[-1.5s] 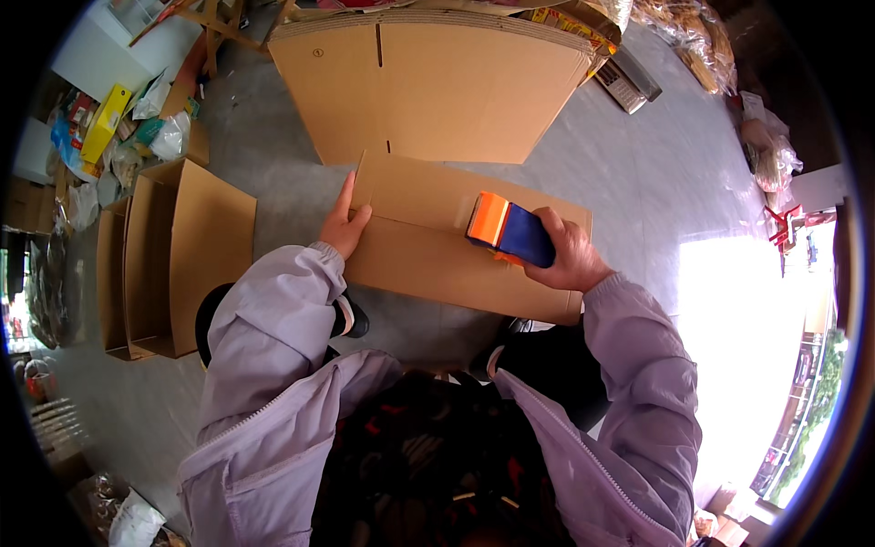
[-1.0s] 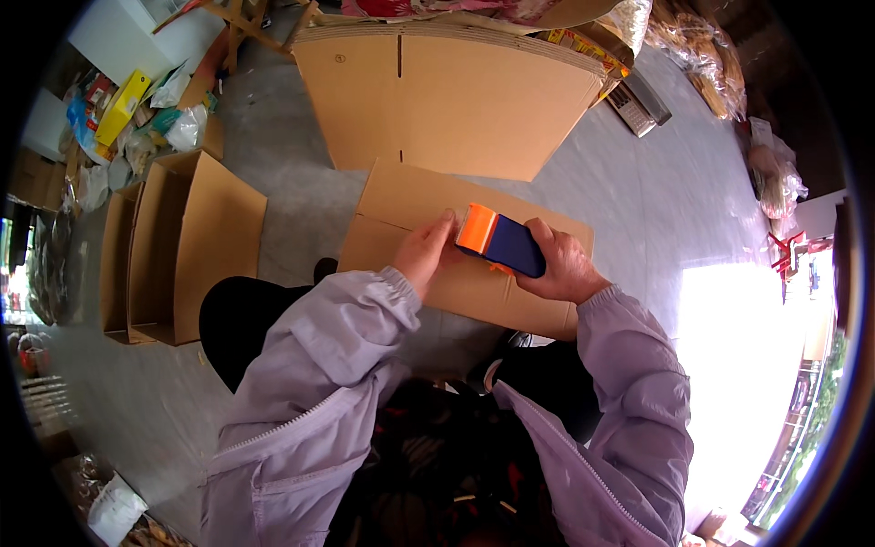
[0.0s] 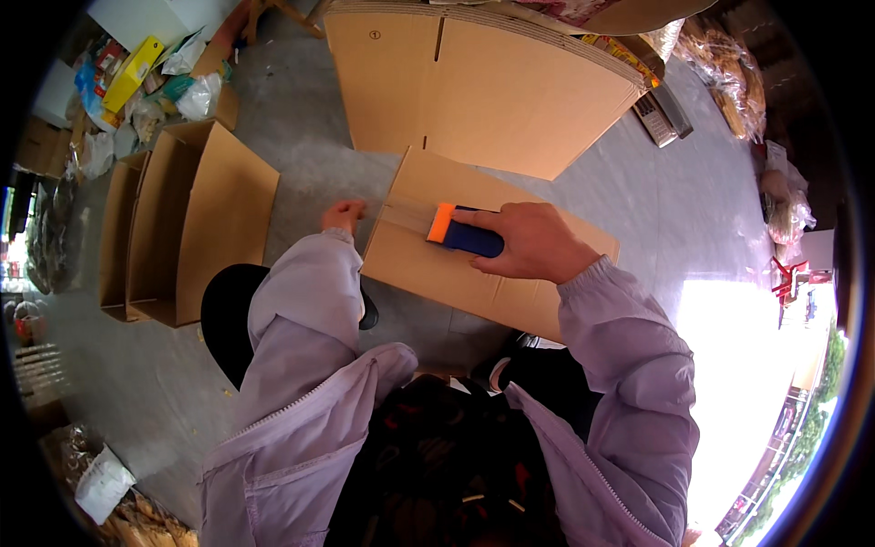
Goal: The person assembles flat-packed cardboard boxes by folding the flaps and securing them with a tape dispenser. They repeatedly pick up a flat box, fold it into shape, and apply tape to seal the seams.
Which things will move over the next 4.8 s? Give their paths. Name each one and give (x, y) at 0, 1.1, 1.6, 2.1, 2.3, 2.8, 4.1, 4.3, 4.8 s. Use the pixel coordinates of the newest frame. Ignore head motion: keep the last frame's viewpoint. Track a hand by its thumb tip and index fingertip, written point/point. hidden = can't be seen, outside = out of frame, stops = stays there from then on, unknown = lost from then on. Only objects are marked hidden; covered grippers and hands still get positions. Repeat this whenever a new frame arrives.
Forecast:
blue and orange tape dispenser: (465, 231) (573, 271) (610, 290) (639, 317) (632, 322) (586, 296) (605, 268) (619, 261) (615, 256)
brown cardboard box: (481, 246) (501, 250) (508, 250) (526, 254) (539, 258) (492, 227) (492, 240) (475, 233) (472, 226)
left hand: (362, 201)/(362, 204) (439, 249)/(435, 198) (537, 327)/(547, 258) (537, 334)/(556, 257) (541, 324)/(558, 256) (580, 306)/(566, 286) (414, 193)/(381, 148) (415, 186)/(402, 150) (521, 266)/(531, 229)
right hand: (485, 260)/(467, 219) (593, 294)/(572, 259) (624, 307)/(607, 276) (652, 334)/(640, 305) (642, 339)/(633, 312) (591, 322)/(587, 313) (627, 279)/(616, 262) (633, 272)/(626, 259) (631, 268)/(623, 258)

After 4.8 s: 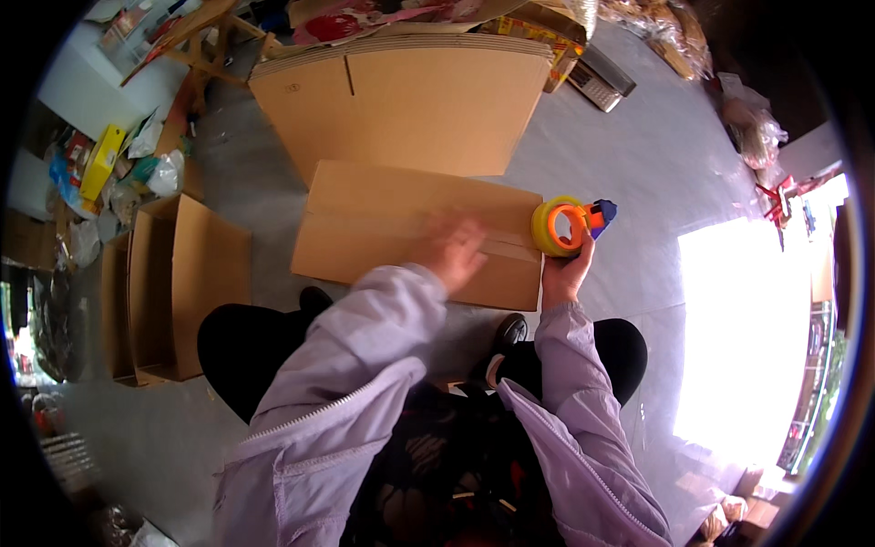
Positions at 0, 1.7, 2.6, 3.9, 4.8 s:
blue and orange tape dispenser: (570, 226) (442, 83) (497, 235) (517, 231) (512, 228)
brown cardboard box: (421, 235) (151, 255) (209, 294) (189, 310) (189, 310)
brown cardboard box: (403, 109) (403, 109) (403, 109) (411, 116) (414, 138)
left hand: (479, 261)/(479, 224) (105, 411)/(92, 389) (183, 360)/(174, 328) (386, 91)/(379, 74) (384, 118)/(380, 110)
right hand: (589, 232)/(580, 225) (483, 59)/(455, 42) (531, 230)/(509, 214) (544, 232)/(516, 220) (542, 229)/(517, 221)

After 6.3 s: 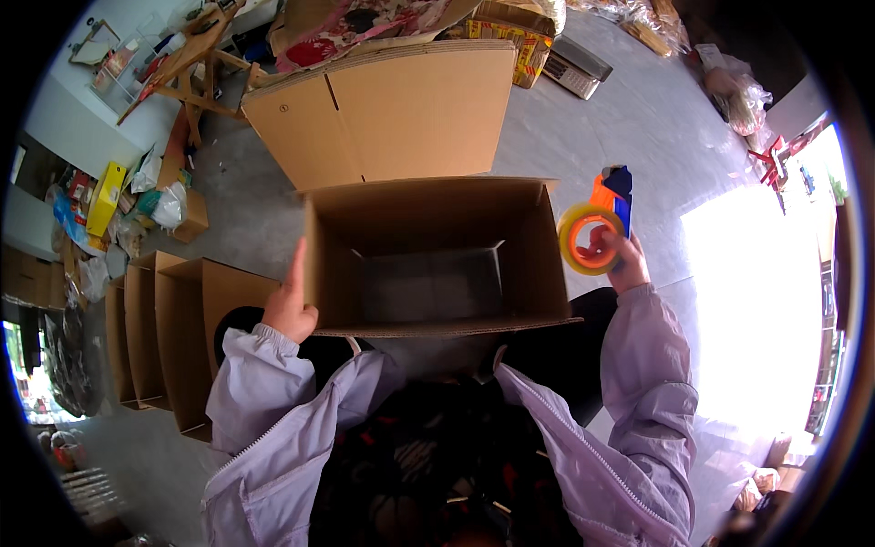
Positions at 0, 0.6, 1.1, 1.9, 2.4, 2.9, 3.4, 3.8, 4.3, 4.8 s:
blue and orange tape dispenser: (597, 227) (500, 244) (455, 174) (497, 213) (453, 246) (444, 250) (415, 248) (388, 247) (387, 237) (389, 243)
brown cardboard box: (435, 260) (429, 267) (423, 279) (430, 264) (433, 266) (422, 263) (422, 263) (422, 263) (414, 257) (402, 259)
left hand: (306, 308)/(300, 241) (368, 359)/(378, 329) (358, 290)/(308, 252) (347, 242)/(328, 212) (343, 244)/(327, 212) (385, 240)/(398, 239) (284, 232)/(293, 234) (306, 245)/(312, 249) (351, 230)/(352, 233) (352, 236)/(326, 209)
right hand: (605, 234)/(605, 211) (512, 270)/(512, 233) (471, 179)/(467, 167) (502, 230)/(507, 202) (479, 270)/(467, 228) (471, 272)/(460, 232) (436, 273)/(410, 229) (406, 265)/(384, 230) (401, 252)/(382, 221) (411, 256)/(391, 229)

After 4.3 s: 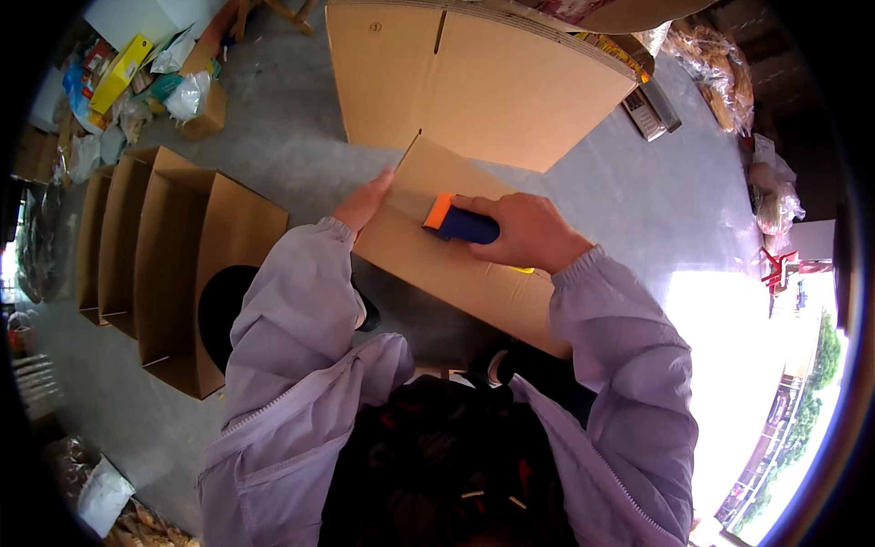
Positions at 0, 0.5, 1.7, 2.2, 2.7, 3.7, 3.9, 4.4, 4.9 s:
blue and orange tape dispenser: (461, 222) (460, 230) (588, 291) (594, 305) (551, 299) (541, 223) (540, 224) (581, 261) (751, 350)
brown cardboard box: (468, 246) (479, 257) (552, 254) (582, 259) (509, 226) (472, 198) (472, 191) (449, 225) hidden
left hand: (397, 187)/(391, 189) (405, 200)/(382, 158) (470, 305)/(505, 242) (533, 298)/(560, 256) (530, 251)/(536, 255) (429, 171)/(406, 125) (369, 113)/(334, 111) (327, 139)/(351, 150) (188, 159)/(224, 130)
right hand: (473, 245)/(459, 201) (482, 254)/(465, 214) (599, 313)/(586, 275) (601, 327)/(594, 290) (555, 325)/(554, 299) (563, 231)/(551, 228) (566, 236)/(552, 223) (596, 273)/(587, 253) (746, 349)/(756, 297)

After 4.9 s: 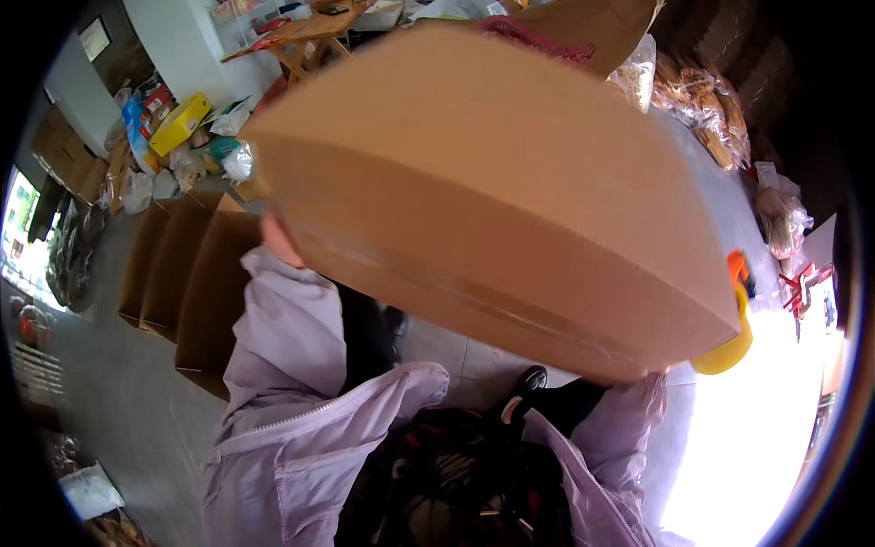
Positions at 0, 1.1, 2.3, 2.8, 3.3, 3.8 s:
blue and orange tape dispenser: (730, 321) (574, 278) (577, 295) (586, 286) (584, 294) (582, 295)
brown cardboard box: (485, 205) (351, 249) (264, 319) (252, 260) stops
left hand: (273, 192)/(301, 178) (296, 294)/(277, 282) (319, 353)/(319, 352) (414, 155)/(418, 129) (460, 147)/(467, 125) (463, 143)/(463, 133)
right hand: (722, 319)/(723, 275) (597, 283)/(579, 266) (602, 298)/(583, 282) (610, 291)/(592, 276) (610, 300)/(593, 284) (606, 300)/(589, 289)

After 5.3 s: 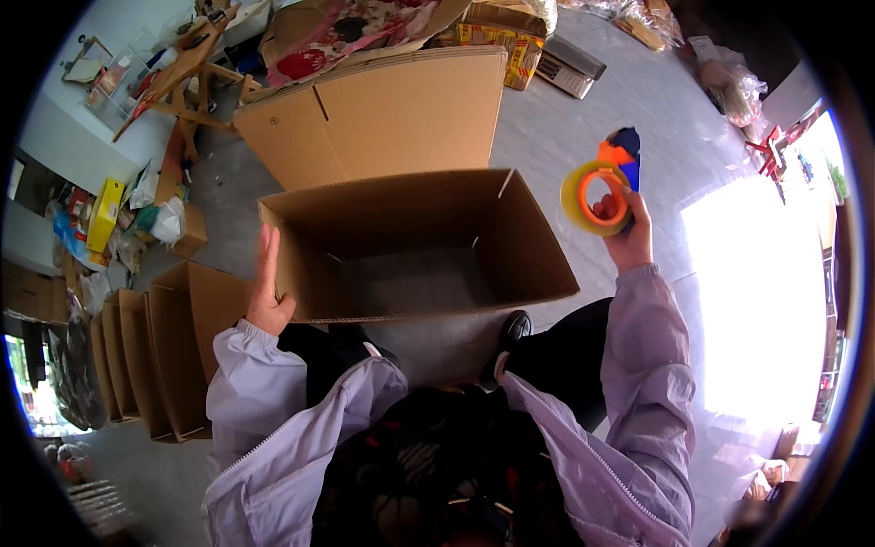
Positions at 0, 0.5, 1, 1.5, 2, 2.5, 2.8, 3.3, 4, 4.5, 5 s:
blue and orange tape dispenser: (603, 187) (512, 218) (477, 226) (489, 185) (488, 219) (461, 249) (456, 250) (431, 249) (384, 253) (379, 248) (470, 257)
brown cardboard box: (413, 246) (440, 267) (440, 251) (436, 270) stops
left hand: (279, 291)/(264, 226) (367, 317)/(370, 272) (354, 310)/(354, 298) (366, 272)/(331, 232) (348, 247)/(328, 223) (340, 244)/(324, 220) (400, 238)/(416, 239) (335, 232)/(338, 240) (356, 258)/(354, 260) (361, 240)/(352, 230) (354, 244)/(322, 216)
right hand: (623, 190)/(609, 191) (519, 235)/(527, 199) (489, 244)/(492, 193) (500, 195)/(503, 172) (496, 227)/(502, 198) (487, 274)/(474, 231) (483, 275)/(469, 230) (457, 279)/(431, 233) (404, 270)/(384, 240) (401, 264)/(378, 239) (496, 270)/(471, 245)

